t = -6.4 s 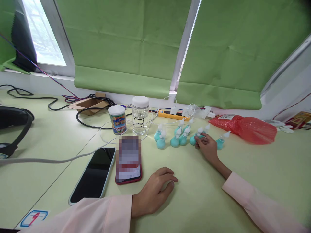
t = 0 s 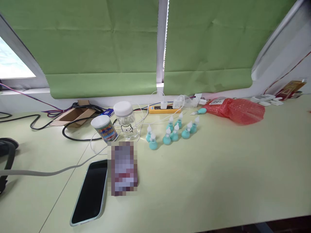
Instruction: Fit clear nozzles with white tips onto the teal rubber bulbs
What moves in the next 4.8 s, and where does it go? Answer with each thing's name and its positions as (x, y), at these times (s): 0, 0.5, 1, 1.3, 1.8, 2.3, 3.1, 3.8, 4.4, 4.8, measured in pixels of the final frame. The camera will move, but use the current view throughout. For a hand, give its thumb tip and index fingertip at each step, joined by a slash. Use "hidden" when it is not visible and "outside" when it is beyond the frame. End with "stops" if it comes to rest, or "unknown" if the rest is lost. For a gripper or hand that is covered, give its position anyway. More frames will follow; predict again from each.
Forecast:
teal rubber bulb: (202, 111) (202, 111) (202, 111) (201, 112) (210, 115) (222, 120) (173, 177) (176, 160) (173, 164) (174, 176)
clear plastic nozzle: (196, 113) (196, 113) (196, 113) (196, 113) (204, 114) (215, 115) (161, 177) (165, 156) (161, 163) (162, 172)
white nozzle tip: (193, 113) (193, 113) (193, 113) (193, 114) (201, 113) (211, 112) (186, 135) (156, 163) (157, 164) hidden

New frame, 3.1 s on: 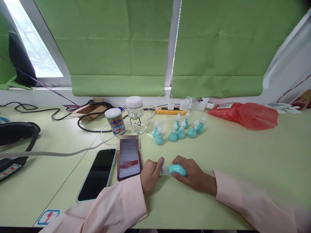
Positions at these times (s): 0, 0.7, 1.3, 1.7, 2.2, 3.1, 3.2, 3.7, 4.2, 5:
teal rubber bulb: (177, 170) (181, 155) (178, 158) (178, 169) (178, 180) (179, 147) stops
clear plastic nozzle: (165, 171) (169, 152) (166, 159) (166, 167) (167, 174) (173, 178) (171, 174) (165, 177) (168, 169) (168, 169)
white nozzle tip: (194, 132) (160, 157) (162, 159) hidden hidden (176, 172) (174, 169) (170, 171) stops
left hand: (164, 157)/(159, 179) (163, 163)/(164, 156) (165, 163)/(165, 153) (172, 167)/(170, 166) (174, 172)/(163, 185) (178, 176)/(177, 186) (176, 172)/(174, 183) (172, 176)/(161, 183) (172, 172)/(167, 171) (171, 169)/(171, 172)
right hand: (174, 171)/(173, 168) (176, 150)/(176, 152) (172, 161)/(173, 157) (172, 172)/(170, 167) (174, 183)/(169, 177) (178, 145)/(180, 141) (180, 146)/(182, 140) (174, 177)/(168, 170) (174, 170)/(172, 170) (175, 169)/(172, 169)

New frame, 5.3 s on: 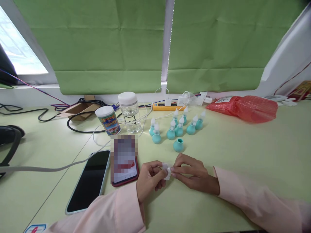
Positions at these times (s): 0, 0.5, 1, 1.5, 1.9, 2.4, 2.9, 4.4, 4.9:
clear plastic nozzle: (166, 170) (166, 171) (166, 171) (165, 169) (166, 169) (162, 166) (159, 160) (163, 151) (163, 150)
left hand: (169, 170)/(168, 173) (170, 172)/(168, 177) (169, 173)/(169, 175) (170, 170)/(167, 172) (171, 171)/(169, 174) (166, 168)/(164, 170) (163, 163)/(161, 159) (159, 172)/(164, 153) (159, 172)/(166, 156)
right hand: (174, 172)/(171, 172) (174, 174)/(173, 177) (174, 173)/(175, 177) (173, 172)/(172, 173) (174, 171)/(173, 174) (175, 155)/(175, 159) (170, 157)/(167, 157) (169, 161)/(159, 158) (178, 148)/(174, 143)

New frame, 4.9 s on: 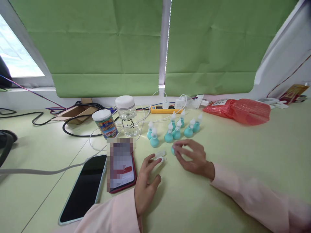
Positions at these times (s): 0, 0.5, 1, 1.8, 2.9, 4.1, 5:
teal rubber bulb: (177, 135) (177, 135) (176, 133) (179, 132) (168, 177) (168, 189) (175, 182)
clear plastic nozzle: (178, 129) hidden hidden (174, 130) (152, 167) (164, 171) (168, 169)
white nozzle tip: (179, 124) hidden hidden hidden (142, 162) (162, 160) (164, 160)
left hand: (158, 176)/(164, 160) (159, 178)/(167, 166) (159, 179)/(168, 168) (160, 179)/(168, 168) (151, 172)/(155, 159) (165, 173)/(164, 184) (164, 172)/(166, 174)
right hand: (176, 151)/(172, 147) (177, 134)/(176, 124) (177, 134)/(172, 132) (178, 133)/(176, 132) (179, 187)/(176, 191) (168, 191)/(166, 182) (174, 180)/(171, 177)

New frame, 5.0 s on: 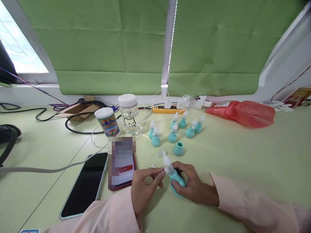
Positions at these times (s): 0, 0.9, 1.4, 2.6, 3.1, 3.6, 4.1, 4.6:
teal rubber bulb: (177, 182) (179, 182) (174, 175) (181, 177) (177, 185) (175, 183) (179, 186) (179, 170)
clear plastic nozzle: (170, 169) (174, 167) (176, 162) (171, 169) (163, 182) (164, 181) (153, 166) (157, 165)
white nozzle tip: (166, 160) (172, 158) (178, 154) (164, 161) (164, 167) (163, 172) (162, 177) (162, 177)
left hand: (165, 172)/(167, 174) (159, 164)/(160, 168) (158, 164)/(161, 161) (161, 166)/(161, 159) (171, 178)/(161, 191) (165, 167)/(162, 188) (157, 161)/(157, 169) (159, 166)/(155, 167)
right hand: (175, 180)/(173, 177) (176, 178)/(176, 175) (175, 172)/(169, 168) (172, 176)/(171, 176) (167, 188)/(170, 186) (165, 192)/(167, 186) (172, 192)/(172, 188) (173, 170)/(170, 167)

